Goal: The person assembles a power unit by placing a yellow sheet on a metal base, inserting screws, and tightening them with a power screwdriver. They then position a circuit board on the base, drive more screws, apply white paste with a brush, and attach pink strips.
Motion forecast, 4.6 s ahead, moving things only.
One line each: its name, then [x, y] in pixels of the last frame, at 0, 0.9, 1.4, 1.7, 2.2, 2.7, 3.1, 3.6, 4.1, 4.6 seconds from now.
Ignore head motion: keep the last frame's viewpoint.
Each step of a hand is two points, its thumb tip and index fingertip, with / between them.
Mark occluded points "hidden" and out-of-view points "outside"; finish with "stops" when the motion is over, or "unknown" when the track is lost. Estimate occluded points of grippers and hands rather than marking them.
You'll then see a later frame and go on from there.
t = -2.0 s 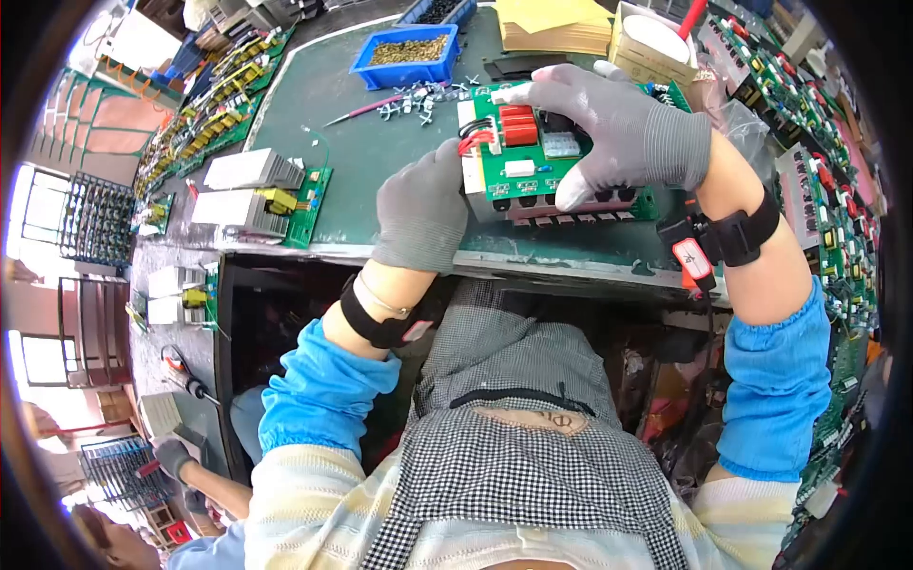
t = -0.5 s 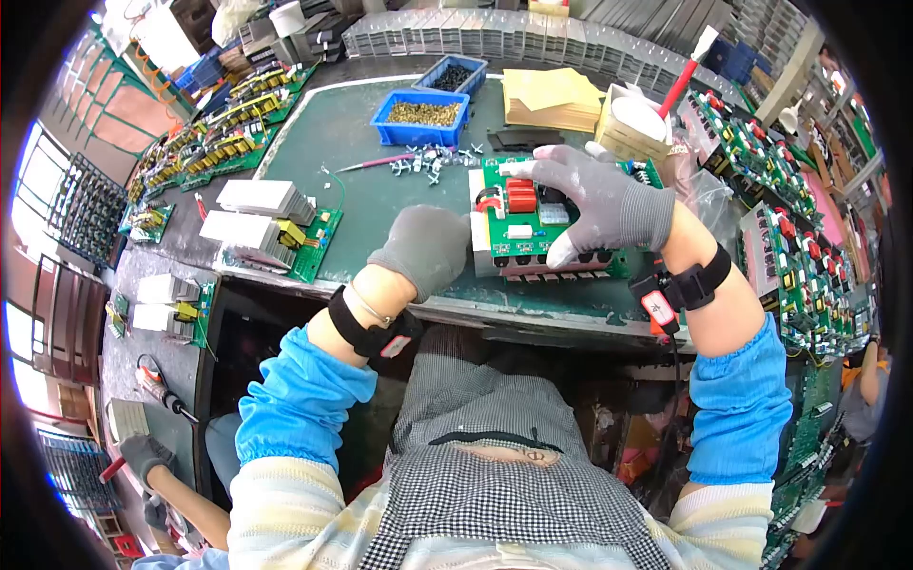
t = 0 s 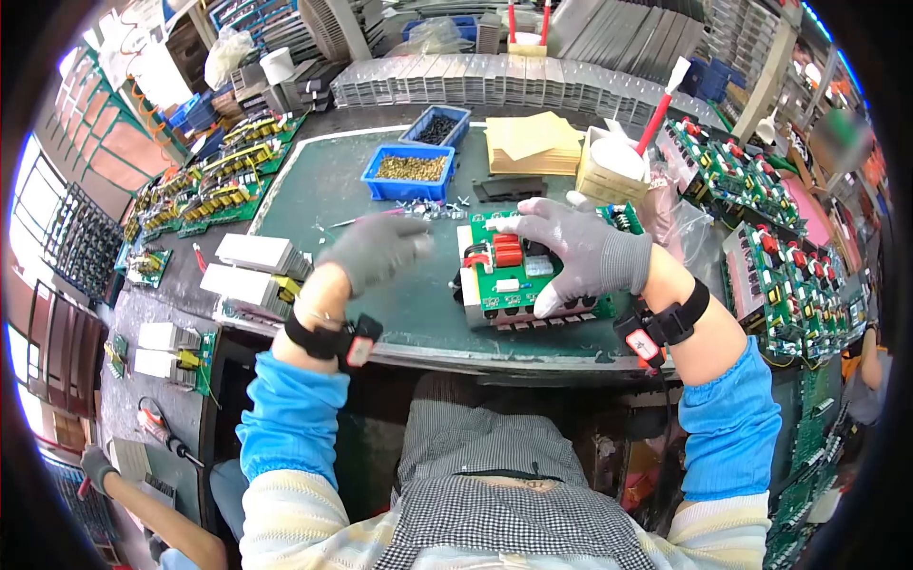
orange and grey power screwdriver: [649, 356] [649, 356] [649, 356] [649, 356] [649, 356] [672, 404] [804, 386] [646, 393] [659, 366] [680, 343]
left hand: [426, 247]/[422, 230] [412, 153]/[417, 155] [382, 159]/[384, 156] [366, 232]/[380, 219] [366, 283]/[380, 271] [381, 300]/[396, 276] [434, 333]/[432, 317] [477, 363]/[470, 352] [480, 354]/[471, 345] [482, 353]/[473, 343]
right hand: [545, 313]/[501, 223] [541, 324]/[503, 232] [574, 288]/[549, 205] [708, 304]/[703, 289] [641, 279]/[633, 259] [673, 374]/[671, 359] [784, 363]/[840, 308] [649, 438]/[696, 230] [659, 410]/[692, 239] [685, 363]/[721, 222]

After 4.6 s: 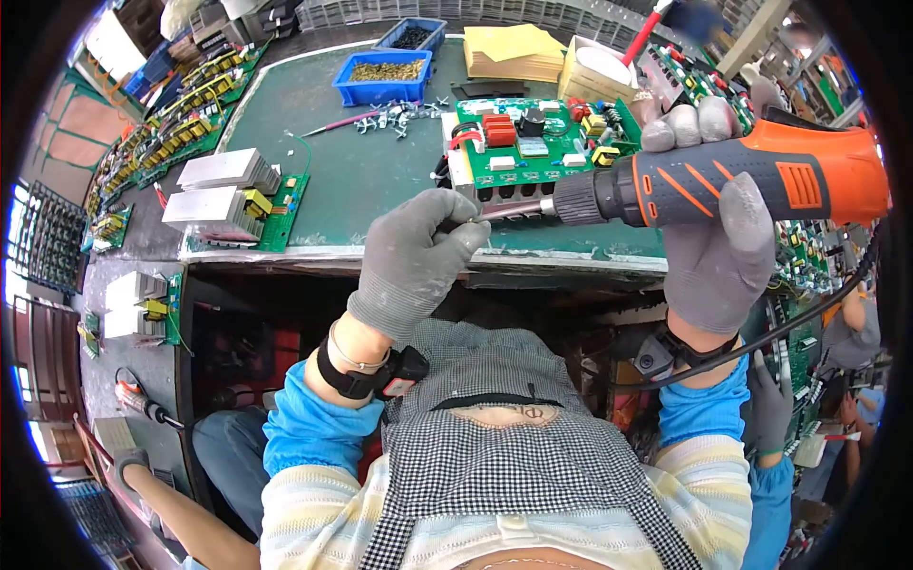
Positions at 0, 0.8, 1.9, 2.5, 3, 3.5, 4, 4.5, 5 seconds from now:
orange and grey power screwdriver: [720, 182] [770, 153] [757, 159] [745, 148] [607, 17] outside outside outside [622, 1]
black rectangular plate: hidden hidden [421, 76] [434, 135] [430, 128] [432, 133] [430, 130] [430, 139] [430, 139]
left hand: [481, 234]/[469, 224] [420, 80]/[409, 54] [416, 88]/[415, 111] [432, 133]/[440, 142] [432, 130]/[430, 151] [434, 132]/[431, 156] [436, 128]/[433, 153] [319, 92]/[388, 104] [420, 180]/[418, 160]
right hand: [736, 191]/[736, 81] [811, 154]/[792, 107] [802, 156]/[787, 115] [800, 153]/[787, 94] [578, 3]/outside outside outside outside outside

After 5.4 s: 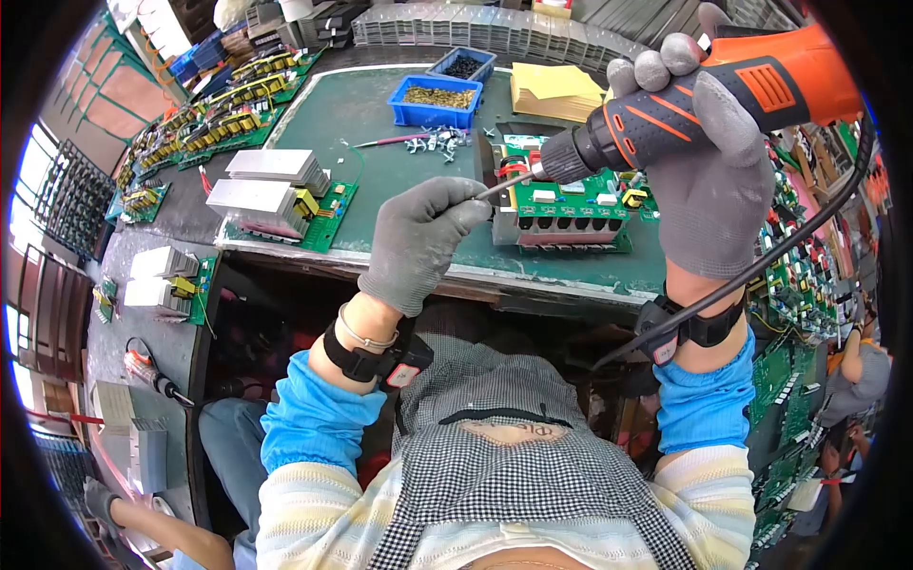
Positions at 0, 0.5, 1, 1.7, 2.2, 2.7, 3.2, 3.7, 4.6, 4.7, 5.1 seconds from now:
orange and grey power screwdriver: [692, 114] [705, 125] [677, 128] [608, 77] [561, 34] [707, 79] [785, 314] [698, 297] [690, 279] [688, 271] [688, 271]
pink strip: hidden hidden hidden hidden [232, 325] [232, 325] [308, 196] [264, 227] [479, 226] [533, 252] [637, 360]
left hand: [482, 212]/[482, 199] [487, 225]/[422, 110] [506, 229]/[472, 113] [492, 233]/[472, 142] [494, 233]/[470, 139] [352, 301]/[367, 242] [273, 238]/[299, 217] [246, 244]/[261, 211] [446, 216]/[442, 183] [502, 244]/[502, 205] [566, 333]/[574, 288]
right hand: [727, 99]/[698, 20] [719, 95]/[702, 48] [659, 88]/[648, 43] [546, 29]/[553, 4] [486, 48]/[456, 14] unknown

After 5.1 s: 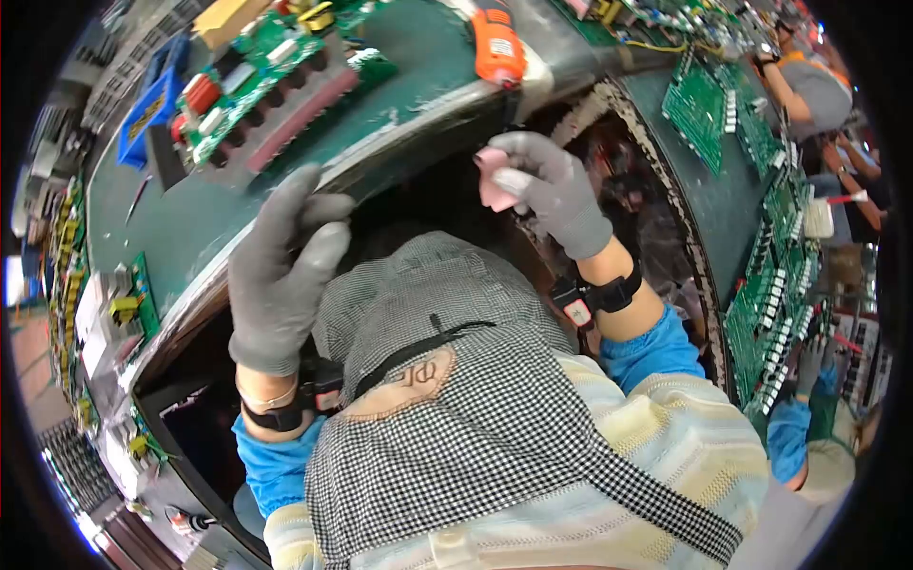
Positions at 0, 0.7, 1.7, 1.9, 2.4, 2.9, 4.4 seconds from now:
left hand: [336, 232]/[313, 173] [348, 244]/[329, 199] [115, 283]/[117, 258] [122, 237]/[129, 214] [208, 223]/[203, 203] [226, 180]/[216, 182] [225, 174]/[218, 176]
right hand: [502, 174]/[490, 154] [541, 248]/[544, 247] outside outside [468, 20]/outside [247, 112]/[150, 65] [266, 113]/[198, 61]

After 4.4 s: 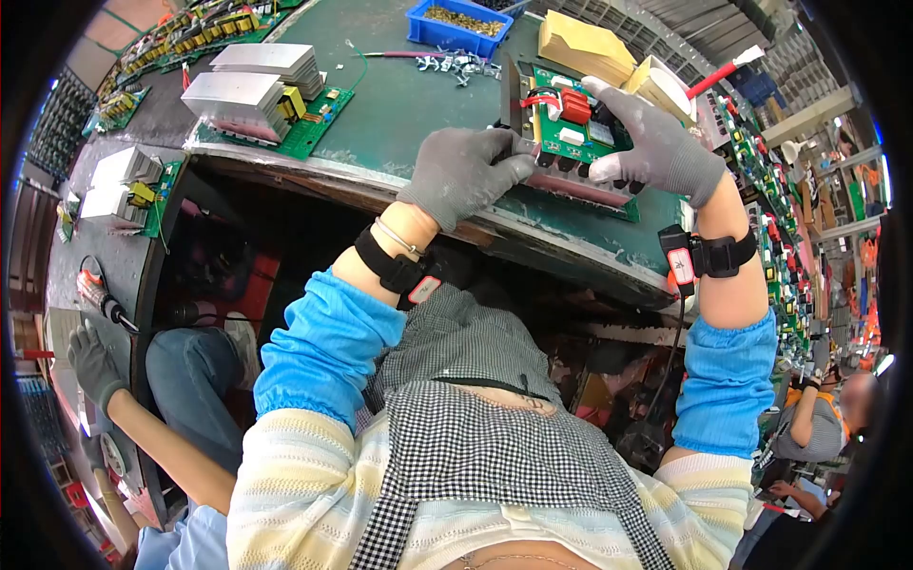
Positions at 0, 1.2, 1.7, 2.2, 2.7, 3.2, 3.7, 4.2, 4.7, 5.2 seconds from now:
orange and grey power screwdriver: [691, 257] [691, 257] [686, 260] [735, 291] [731, 298] [569, 277] [565, 286] [573, 297] [594, 339] [636, 391]
green circuit board assembly with heat sink: [588, 140] [625, 156] [614, 152] [590, 143] stops
small silver screw with metal clip: hidden hidden hidden hidden hidden [468, 28] [504, 57] [522, 77] [601, 131] [720, 229]
left hand: [530, 165]/[510, 151] [605, 165]/[648, 101] [612, 174]/[625, 128] [429, 53]/[427, 44] [421, 63]/[419, 58] [466, 33]/[476, 37] [494, 65]/[498, 58] [500, 72]/[513, 61] [574, 107]/[566, 106] [626, 179]/[649, 110]
right hand: [592, 174]/[590, 81] [710, 248]/[723, 247] [692, 227]/[701, 235] [759, 281]/[735, 252] [767, 313]/[744, 233] [575, 303]/[550, 256] [564, 309]/[548, 268] [572, 320]/[560, 280] [606, 359]/[581, 328] [648, 410]/[635, 368]

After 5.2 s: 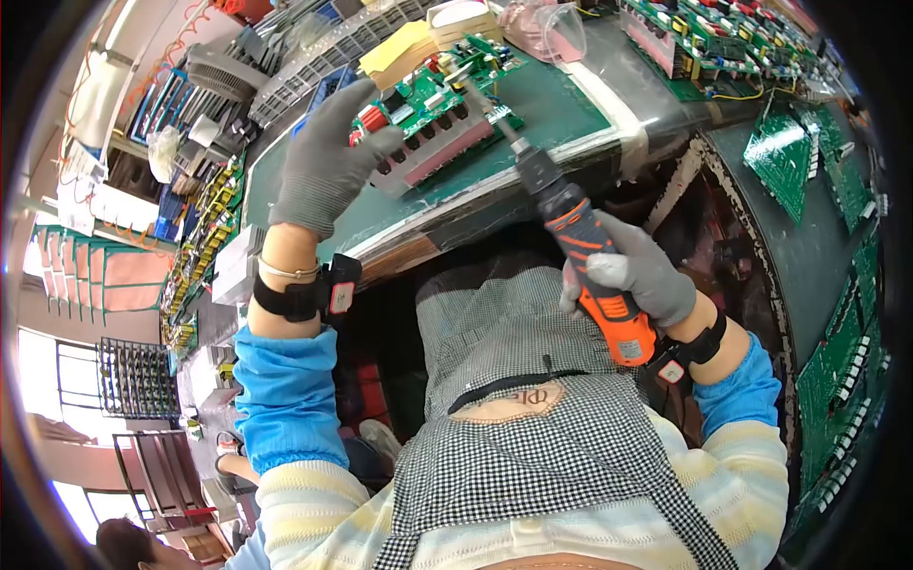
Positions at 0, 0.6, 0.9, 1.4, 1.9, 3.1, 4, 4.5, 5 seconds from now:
orange and grey power screwdriver: [588, 256] [611, 204] [591, 201] [578, 240] [553, 255] [548, 250] [554, 249] [547, 247] [546, 253]
green circuit board assembly with heat sink: [432, 117] [444, 104] [447, 99] [432, 106] [433, 108] stops
small silver screw with metal clip: [461, 77] [553, 33] [521, 32] [457, 95] [431, 128] [433, 128] [422, 123] hidden hidden
left hand: [396, 135]/[366, 86] [438, 128]/[404, 98] [439, 125]/[406, 102] [418, 151]/[398, 99] [416, 155]/[403, 107] [417, 145]/[404, 106] [411, 137]/[402, 104] stops
right hand: [591, 265]/[561, 238] [616, 188]/[593, 184] [592, 193]/[569, 181] [579, 236]/[553, 225] [543, 243]/[530, 247] [538, 233]/[528, 247] [530, 197]/[523, 236] [523, 196]/[506, 229] [525, 198]/[502, 230]

